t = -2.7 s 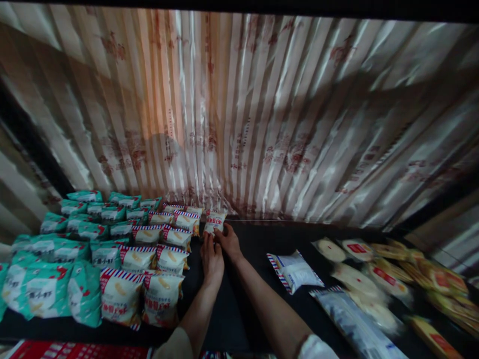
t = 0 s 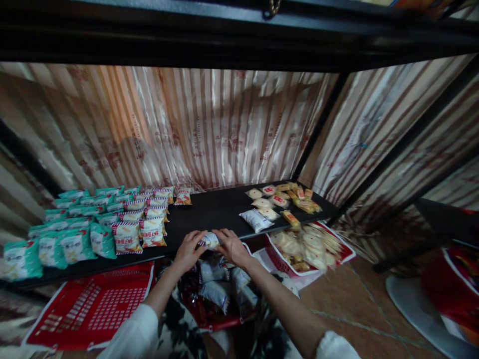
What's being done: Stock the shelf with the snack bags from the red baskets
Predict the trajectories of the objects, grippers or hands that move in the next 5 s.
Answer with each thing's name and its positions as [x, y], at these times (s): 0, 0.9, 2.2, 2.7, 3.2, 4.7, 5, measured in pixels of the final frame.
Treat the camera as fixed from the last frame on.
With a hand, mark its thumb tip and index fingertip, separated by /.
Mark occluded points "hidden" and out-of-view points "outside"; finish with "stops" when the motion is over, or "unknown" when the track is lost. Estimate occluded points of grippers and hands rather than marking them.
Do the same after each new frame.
white snack bag with striped edges: [209, 240] [196, 228] [182, 198] stops
white snack bag with striped edges: [256, 220] [256, 220] [256, 220] [256, 220] [256, 220] [220, 252] [208, 249]
left hand: [205, 245]/[207, 233] [195, 227]/[193, 222] [182, 215]/[180, 208] [182, 214]/[180, 207] [185, 220]/[183, 212] [207, 244]/[210, 239] [205, 237]/[206, 235]
right hand: [217, 248]/[213, 231] [202, 230]/[198, 227] [185, 206]/[189, 199] [183, 203]/[186, 196] [202, 211]/[203, 203] [231, 255]/[221, 246] [216, 259]/[211, 246]

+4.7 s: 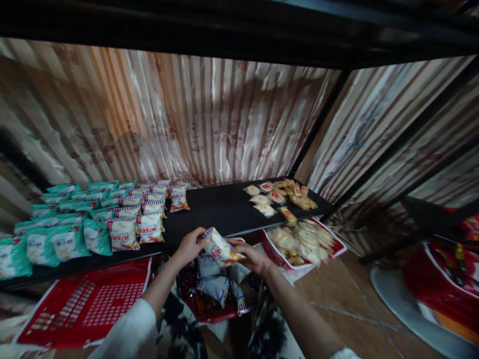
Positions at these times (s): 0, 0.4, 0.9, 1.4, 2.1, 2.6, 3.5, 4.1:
white snack bag with striped edges: [219, 247] [207, 245] [196, 224] [181, 205] [178, 203] stops
left hand: [207, 240]/[209, 235] [205, 233]/[205, 231] [189, 227]/[191, 218] [177, 225]/[177, 214] [177, 224]/[175, 212] [177, 225]/[176, 209] [198, 256]/[205, 247] [205, 268]/[210, 255]
right hand: [232, 251]/[221, 242] [217, 256]/[211, 242] [198, 231]/[198, 225] [182, 213]/[184, 206] [180, 208]/[184, 203] [185, 199]/[183, 200] [219, 250]/[218, 247] [223, 276]/[219, 267]

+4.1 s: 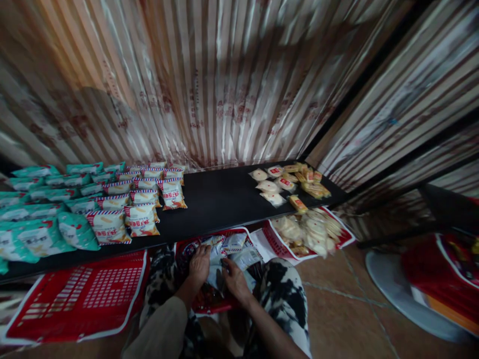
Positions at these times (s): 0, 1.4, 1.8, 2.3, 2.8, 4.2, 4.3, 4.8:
white snack bag with striped edges: [215, 261] [209, 276] [206, 260] [196, 250] [185, 224] [173, 206] [172, 202] [172, 202]
left hand: [205, 261]/[211, 247] [207, 259]/[210, 269] [193, 253]/[199, 262] [190, 246]/[193, 241] [174, 225]/[172, 217] [173, 236]/[173, 220] [174, 238]/[176, 223] [200, 263]/[209, 252]
right hand: [224, 270]/[221, 259] [224, 282]/[221, 269] [220, 270]/[218, 266] [205, 265]/[206, 258] [187, 233]/[188, 229] [186, 219]/[189, 210] [195, 226]/[195, 219] [240, 254]/[236, 241]

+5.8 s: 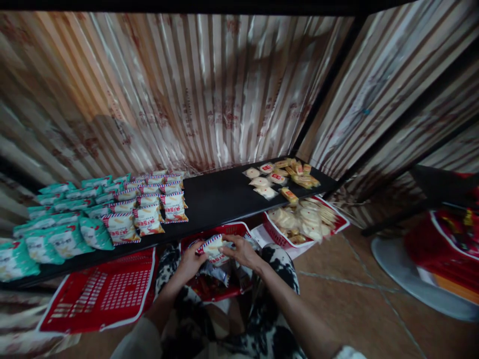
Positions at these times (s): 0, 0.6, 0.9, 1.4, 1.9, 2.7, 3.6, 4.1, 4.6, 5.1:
white snack bag with striped edges: [213, 247] [197, 236] [183, 218] [174, 214] [174, 214] [175, 212] stops
left hand: [207, 254]/[207, 244] [187, 236]/[180, 224] [177, 241]/[175, 229] [173, 242]/[173, 226] [173, 238]/[175, 222] [176, 235]/[177, 220] [174, 233]/[175, 218] unknown
right hand: [220, 248]/[218, 238] [203, 243]/[203, 235] [187, 228]/[188, 220] [179, 221]/[181, 214] [178, 221]/[179, 214] [184, 204]/[181, 201] [185, 183]/[185, 179] [184, 182]/[181, 178] unknown

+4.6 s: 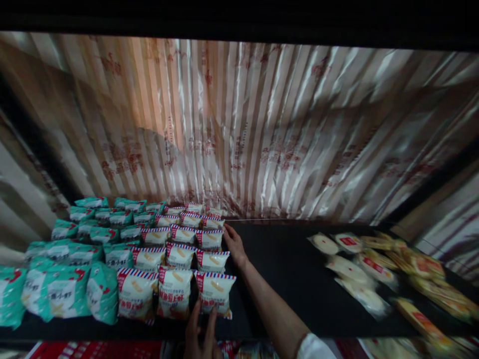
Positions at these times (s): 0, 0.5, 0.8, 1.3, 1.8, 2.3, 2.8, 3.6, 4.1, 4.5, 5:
white snack bag with striped edges: [215, 293] [215, 293] [216, 292] [214, 290] [213, 289] [214, 289] [213, 286] [213, 288] [208, 286] [207, 286] [206, 291]
left hand: [201, 334]/[214, 311] [202, 334]/[214, 311] [200, 335]/[214, 310] [205, 339]/[213, 308] [205, 341]/[211, 307] [206, 342]/[211, 307] [206, 339]/[210, 305] [208, 345]/[207, 308] [204, 339]/[206, 304] [206, 342]/[207, 307] outside

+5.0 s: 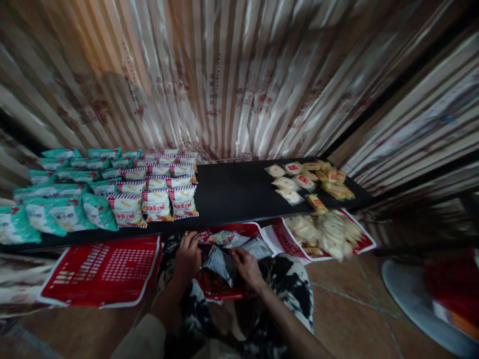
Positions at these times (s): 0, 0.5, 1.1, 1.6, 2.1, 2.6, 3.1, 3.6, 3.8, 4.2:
white snack bag with striped edges: [218, 264] [217, 265] [227, 269] [232, 263] [243, 250] [234, 205] [221, 175] [211, 161] [208, 160] [206, 161]
left hand: [196, 247]/[202, 238] [214, 280]/[217, 262] [216, 277]/[223, 257] [225, 263]/[223, 251] [235, 245]/[232, 240] [226, 203]/[224, 203] [214, 182]/[209, 177] [214, 175]/[210, 168] stops
right hand: [232, 253]/[228, 251] [227, 277]/[225, 255] [232, 256]/[232, 258] [246, 247]/[250, 259] [257, 228]/[256, 242] [241, 207]/[236, 203] [225, 177]/[227, 175] [216, 164]/[217, 164] [213, 163]/[214, 163] [212, 163]/[213, 164]

